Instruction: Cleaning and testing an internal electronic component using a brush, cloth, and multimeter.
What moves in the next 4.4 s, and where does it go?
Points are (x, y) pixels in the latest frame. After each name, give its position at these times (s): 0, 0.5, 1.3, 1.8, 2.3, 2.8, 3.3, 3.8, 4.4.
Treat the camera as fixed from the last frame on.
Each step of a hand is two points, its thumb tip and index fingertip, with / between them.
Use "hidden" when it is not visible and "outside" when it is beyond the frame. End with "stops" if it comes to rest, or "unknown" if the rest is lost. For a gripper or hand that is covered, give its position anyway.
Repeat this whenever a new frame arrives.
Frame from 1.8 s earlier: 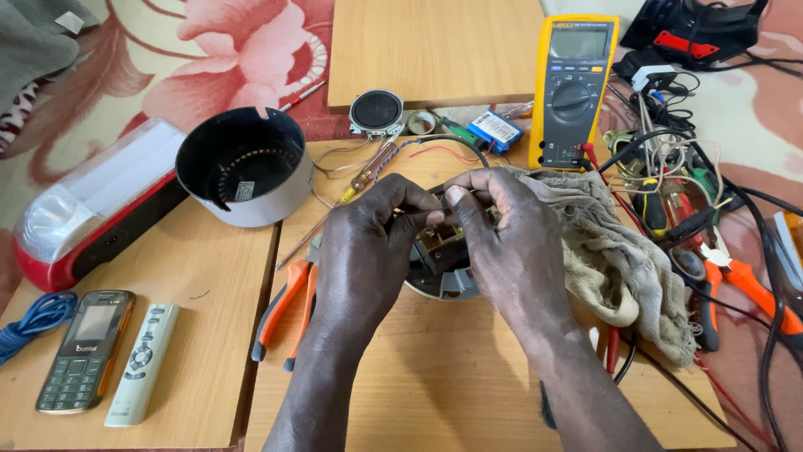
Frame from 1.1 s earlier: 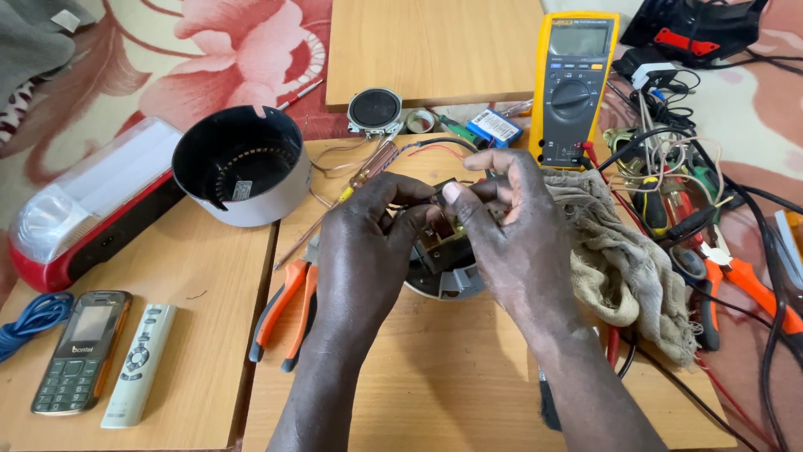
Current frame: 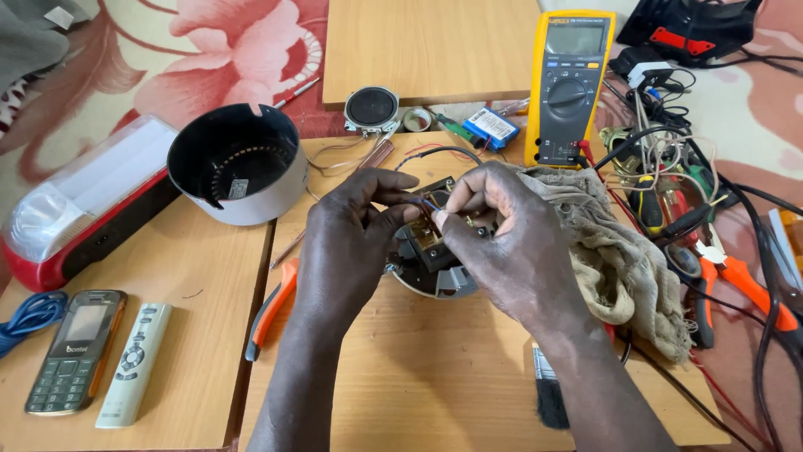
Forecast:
left hand: (411, 211)/(417, 186) (416, 203)/(423, 208) (424, 212)/(432, 210) (437, 215)/(437, 219) (430, 210)/(440, 206) (423, 213)/(438, 202) (423, 199)/(428, 199) (426, 210)/(428, 203) (424, 200)/(418, 198)
right hand: (444, 216)/(453, 217) (445, 205)/(454, 158) (451, 195)/(445, 197) (458, 184)/(464, 211) (451, 198)/(450, 190) (456, 186)/(456, 213) (461, 187)/(459, 173) (448, 193)/(451, 163) (459, 183)/(453, 172)

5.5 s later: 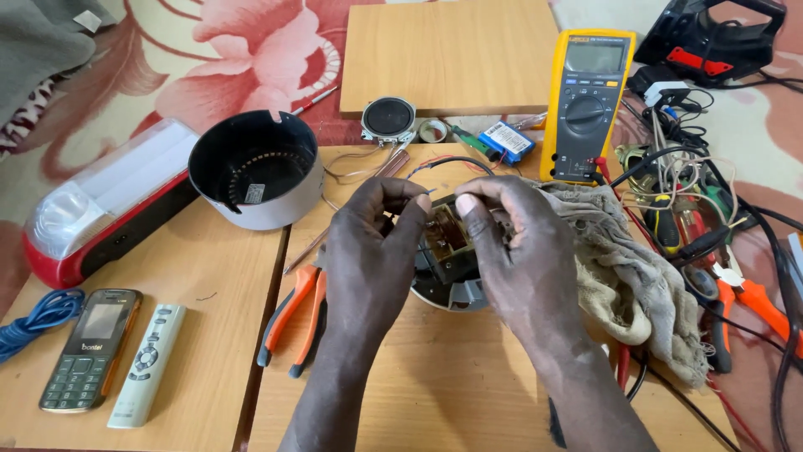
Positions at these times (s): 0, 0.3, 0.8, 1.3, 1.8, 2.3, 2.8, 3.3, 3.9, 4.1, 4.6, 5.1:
left hand: (423, 199)/(426, 205) (447, 214)/(452, 215) (456, 219)/(463, 213) (433, 207)/(430, 212) (439, 203)/(436, 211) (438, 204)/(443, 204) (440, 206)/(445, 210) (416, 191)/(422, 194) (373, 178)/(381, 174) (384, 180)/(389, 181) (405, 189)/(406, 185) (391, 184)/(394, 187)
right hand: (464, 200)/(460, 195) (466, 202)/(465, 199) (489, 195)/(478, 196) (499, 181)/(486, 179) (466, 204)/(462, 204) (465, 202)/(460, 199) (487, 194)/(480, 186) (480, 196)/(475, 185) (555, 182)/(560, 170) (548, 195)/(555, 184) (558, 191)/(562, 180) (553, 193)/(556, 184)

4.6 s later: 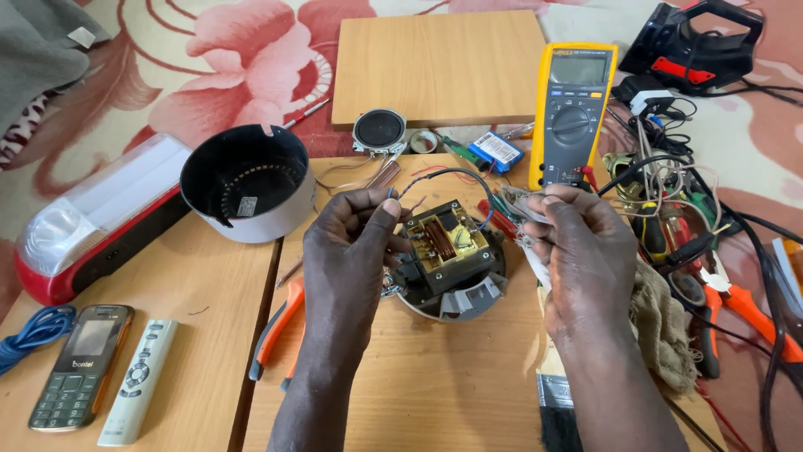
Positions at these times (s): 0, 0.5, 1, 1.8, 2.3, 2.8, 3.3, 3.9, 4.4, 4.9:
twisted blue and brown motor wires with black sleeve: (414, 182) (411, 186) (393, 186) (400, 192) (407, 192) (407, 190) (407, 191) (410, 188) stops
dirty grey cloth: (650, 304) (650, 304) (650, 304) (650, 304) (558, 266) (575, 262) (600, 255) (576, 259) (614, 234) (684, 255)
left hand: (393, 201)/(394, 198) (380, 197)/(382, 200) (319, 184)/(322, 183) (335, 189)/(342, 189) (346, 193)/(354, 194) (344, 193)/(352, 191) (342, 193)/(354, 195) (347, 194)/(355, 191) (347, 193)/(356, 193) (360, 196)/(359, 192)
right hand: (545, 201)/(548, 190) (539, 203)/(542, 194) (538, 203)/(546, 192) (548, 200)/(550, 196) (553, 232)/(566, 214) (555, 289)/(588, 217) (680, 216)/(670, 185) (551, 312)/(581, 212) (624, 231)/(620, 180) unknown

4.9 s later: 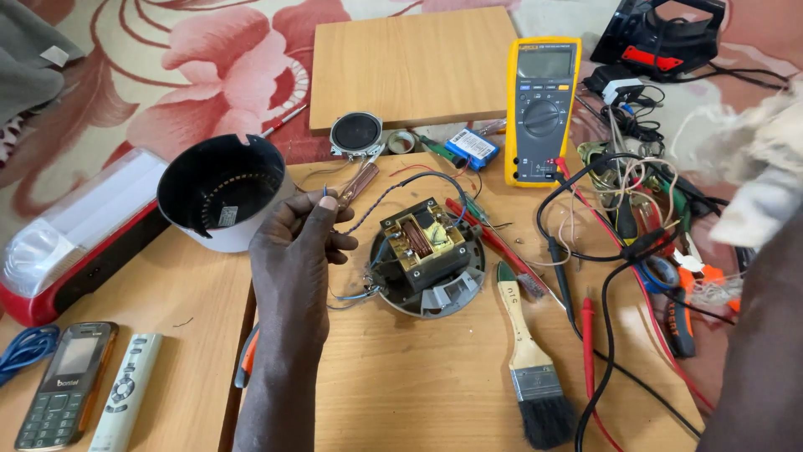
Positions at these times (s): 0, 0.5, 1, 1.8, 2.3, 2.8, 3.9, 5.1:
dirty grey cloth: (644, 242) (711, 259) stops
red multimeter probe: (588, 343) (588, 355) (590, 334) (594, 256) (593, 258) (515, 318) (420, 330) (420, 330)
black multimeter probe: (560, 271) (560, 271) (564, 280) (559, 254) (532, 254) (491, 254) hidden (565, 349)
left hand: (333, 201)/(334, 197) (330, 199)/(337, 203) (329, 200)/(337, 201) (337, 202)/(344, 206) (345, 200)/(349, 206) (376, 206)/(379, 220) (376, 199)/(383, 214) (374, 198)/(384, 214)

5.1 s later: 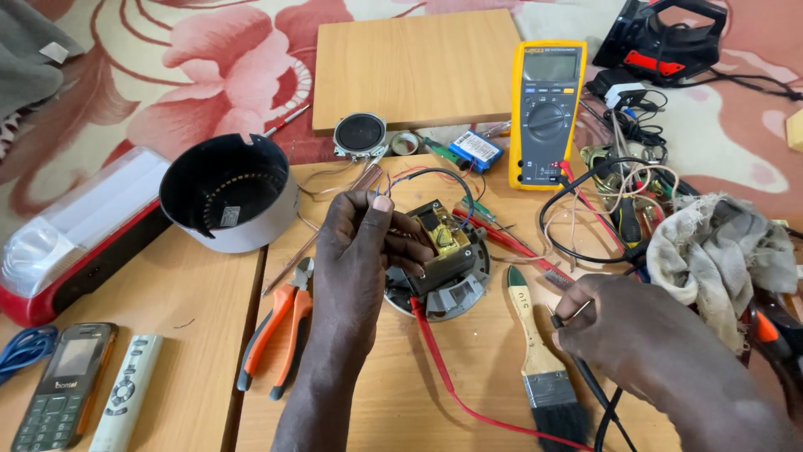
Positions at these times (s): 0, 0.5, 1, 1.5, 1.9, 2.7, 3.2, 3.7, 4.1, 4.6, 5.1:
twisted blue and brown motor wires with black sleeve: (397, 181) (393, 182) (399, 180) (398, 182) (396, 182) (407, 168) (394, 187) (392, 184) (395, 188) (409, 186) (409, 188)
red multimeter probe: (425, 330) (425, 330) (434, 332) (698, 115) (719, 102) (395, 198) (327, 204) (338, 195) (359, 200) (369, 196) (376, 195)
black multimeter probe: (573, 348) (450, 337) (454, 340) (716, 173) (719, 154) (456, 226) (348, 256) (352, 235) (354, 227) (361, 224) (368, 224)
left hand: (382, 194)/(391, 211) (376, 192)/(385, 207) (372, 192)/(381, 207) (358, 193)/(367, 207) (358, 192)/(368, 205) (385, 208)/(402, 222) (322, 203)/(337, 208) (324, 194)/(343, 216) (339, 195)/(353, 218) (354, 197)/(373, 202) (358, 199)/(378, 203)
right hand: (564, 333)/(565, 318) (430, 373)/(456, 333) (452, 360)/(463, 355) (672, 149)/(660, 118) (696, 120)/(692, 130) (387, 210)/(400, 205) (375, 317)/(390, 303) (371, 279)/(376, 281) (405, 248)/(402, 255) (551, 175)/(551, 167) (538, 148)/(540, 138)

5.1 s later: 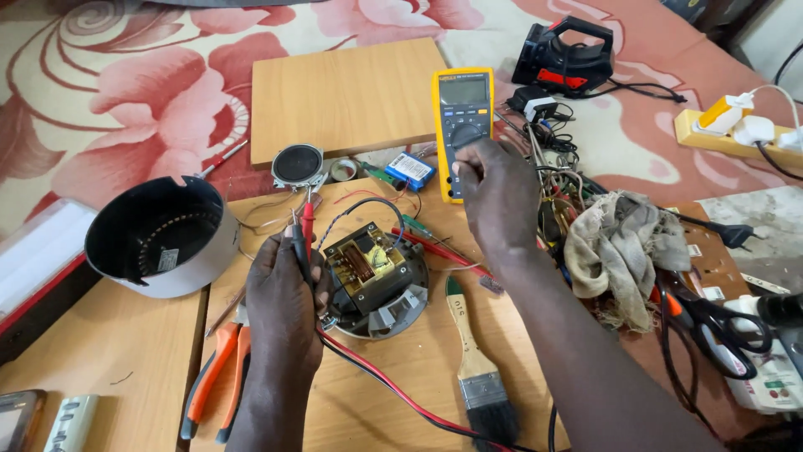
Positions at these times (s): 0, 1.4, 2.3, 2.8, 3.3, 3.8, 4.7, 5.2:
twisted blue and brown motor wires with black sleeve: (335, 220) (337, 221) (335, 221) (318, 210) (315, 202) (315, 202) (329, 214) (331, 213)
red multimeter probe: (307, 229) (309, 231) (309, 231) (353, 232) (397, 250) (392, 230) (369, 249) (361, 245)
black multimeter probe: (302, 257) (305, 260) (305, 260) (340, 262) (380, 263) (416, 239) (389, 246) (395, 235)
left hand: (289, 235)/(311, 236) (291, 233)/(314, 237) (293, 234)/(315, 236) (323, 232)/(336, 253) (361, 243)/(368, 251) (339, 239)/(339, 225) (343, 239)/(348, 234) (333, 236)/(338, 243)
right hand: (458, 169)/(457, 160) (465, 131)/(466, 143) (466, 139)/(471, 158) (349, 243)/(347, 274) (409, 245)/(390, 259) (395, 238)/(394, 250) (373, 252)/(377, 253) (372, 243)/(370, 222)

